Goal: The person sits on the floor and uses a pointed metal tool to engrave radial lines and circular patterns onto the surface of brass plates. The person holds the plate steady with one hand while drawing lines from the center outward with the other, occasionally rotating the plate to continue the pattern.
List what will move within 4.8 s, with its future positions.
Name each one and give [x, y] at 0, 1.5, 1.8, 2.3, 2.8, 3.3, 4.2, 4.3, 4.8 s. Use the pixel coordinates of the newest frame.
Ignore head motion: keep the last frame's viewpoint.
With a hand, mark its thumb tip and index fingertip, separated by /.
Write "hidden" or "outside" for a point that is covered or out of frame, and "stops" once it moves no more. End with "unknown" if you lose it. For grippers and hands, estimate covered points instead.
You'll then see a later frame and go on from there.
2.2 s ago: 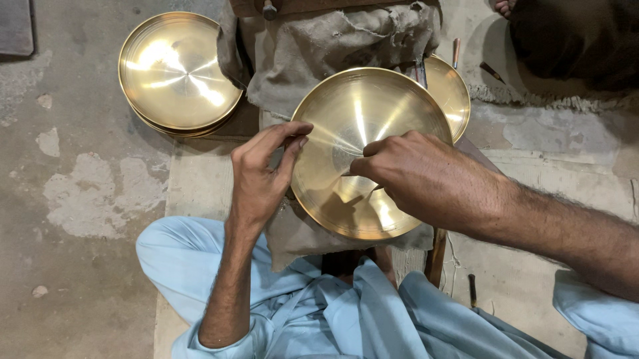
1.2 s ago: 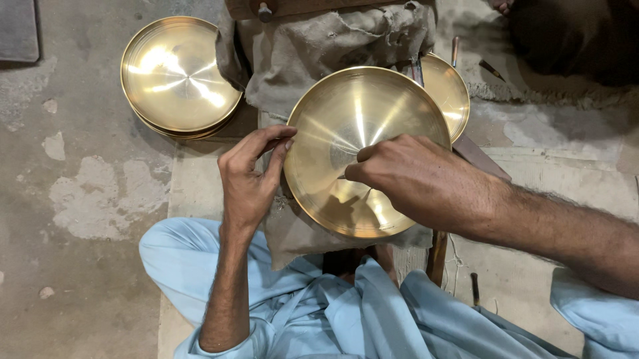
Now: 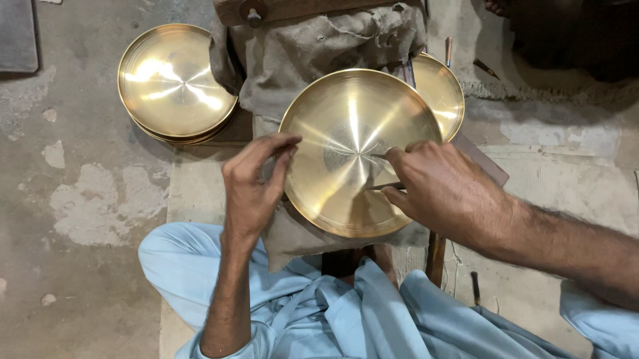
pointed metal divider compass: [391, 173] [347, 186] [362, 195] [345, 200] [342, 185] [382, 169] [398, 172] [400, 177] [379, 155]
left hand: [291, 152]/[297, 136] [347, 198]/[346, 193] [289, 140]/[277, 121] [287, 120]/[288, 107] [288, 119]/[290, 106] [288, 120]/[290, 105] [290, 120]/[291, 107] [289, 120]/[290, 107] [285, 120]/[286, 110]
right hand: [392, 194]/[402, 174] [343, 193]/[363, 167] [385, 198]/[385, 198] [367, 206]/[375, 204] [343, 187]/[351, 180] [385, 159]/[390, 157] [396, 192]/[402, 160] [402, 194]/[416, 177] [377, 161]/[394, 161]

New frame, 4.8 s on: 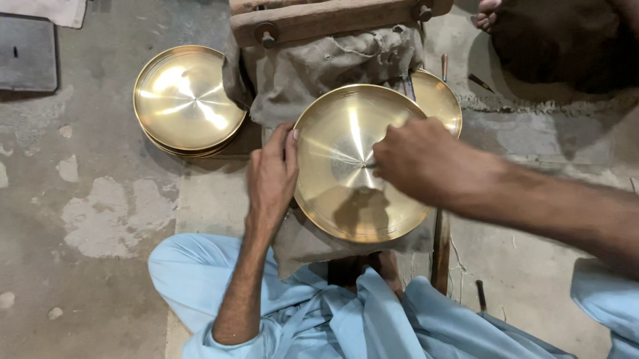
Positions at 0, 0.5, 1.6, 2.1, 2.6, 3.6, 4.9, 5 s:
pointed metal divider compass: [382, 164] [396, 179] [391, 177] [364, 183] [402, 209] [364, 194] [424, 157] [407, 169]
left hand: [293, 132]/[293, 124] [368, 193]/[376, 173] [377, 192]/[379, 174] [345, 195]/[357, 188] [373, 208]/[391, 186] [362, 209]/[371, 197] [309, 228]/[295, 244] [307, 205]/[304, 200]
right hand: [381, 169]/[397, 170] [407, 171]/[386, 166] [388, 179]/[381, 165] [352, 176]/[367, 157] [401, 223]/[394, 193] [382, 174]/[374, 166] [422, 169]/[407, 147] [416, 178]/[397, 165]

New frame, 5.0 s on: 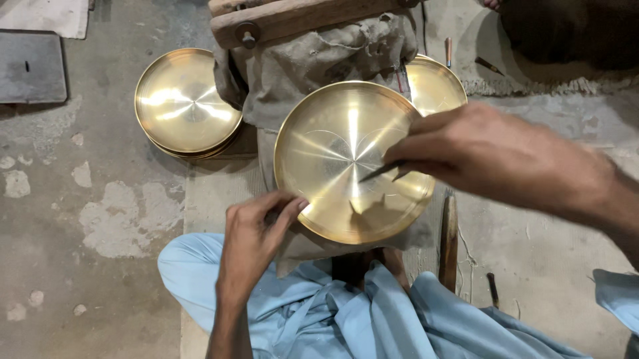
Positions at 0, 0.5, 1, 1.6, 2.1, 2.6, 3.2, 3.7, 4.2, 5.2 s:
pointed metal divider compass: [398, 165] [371, 184] [369, 182] [370, 181] [371, 182] [372, 181] [372, 182] [373, 177] [374, 165] [372, 150]
left hand: [301, 205]/[298, 199] [351, 198]/[356, 175] [354, 197]/[358, 175] [287, 175]/[287, 158] [249, 206]/[245, 193] [263, 199]/[262, 187] [353, 197]/[358, 174] [359, 197]/[360, 180] [349, 184]/[356, 162] [360, 161]/[364, 144]
right hand: [408, 174]/[389, 161] [385, 187]/[357, 171] [375, 181]/[358, 169] [382, 177]/[352, 163] [385, 183]/[367, 170] [383, 184]/[362, 168] [384, 182]/[362, 168] [364, 183]/[366, 172] [368, 173]/[372, 166] [376, 149]/[374, 142]

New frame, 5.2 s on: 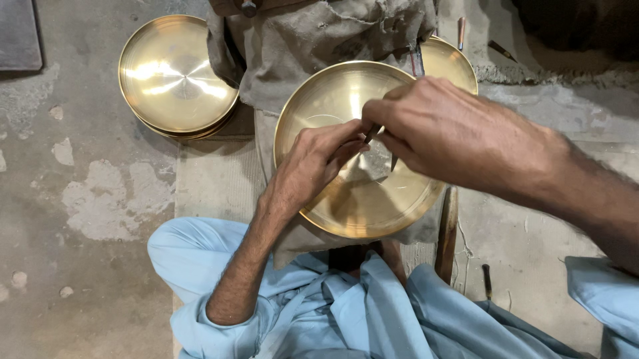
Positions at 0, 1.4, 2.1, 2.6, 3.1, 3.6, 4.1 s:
pointed metal divider compass: [380, 139] [385, 155] [386, 168] stops
left hand: [366, 150]/[371, 131] [363, 159]/[376, 141] [362, 184]/[369, 168] [361, 184]/[367, 169] [361, 187]/[369, 169] [359, 185]/[368, 166] [354, 182]/[367, 158]
right hand: [385, 138]/[383, 130] [402, 180]/[383, 179] [387, 177]/[367, 167] [395, 174]/[371, 167] [400, 173]/[368, 167] [403, 174]/[366, 166] [406, 172]/[370, 168]

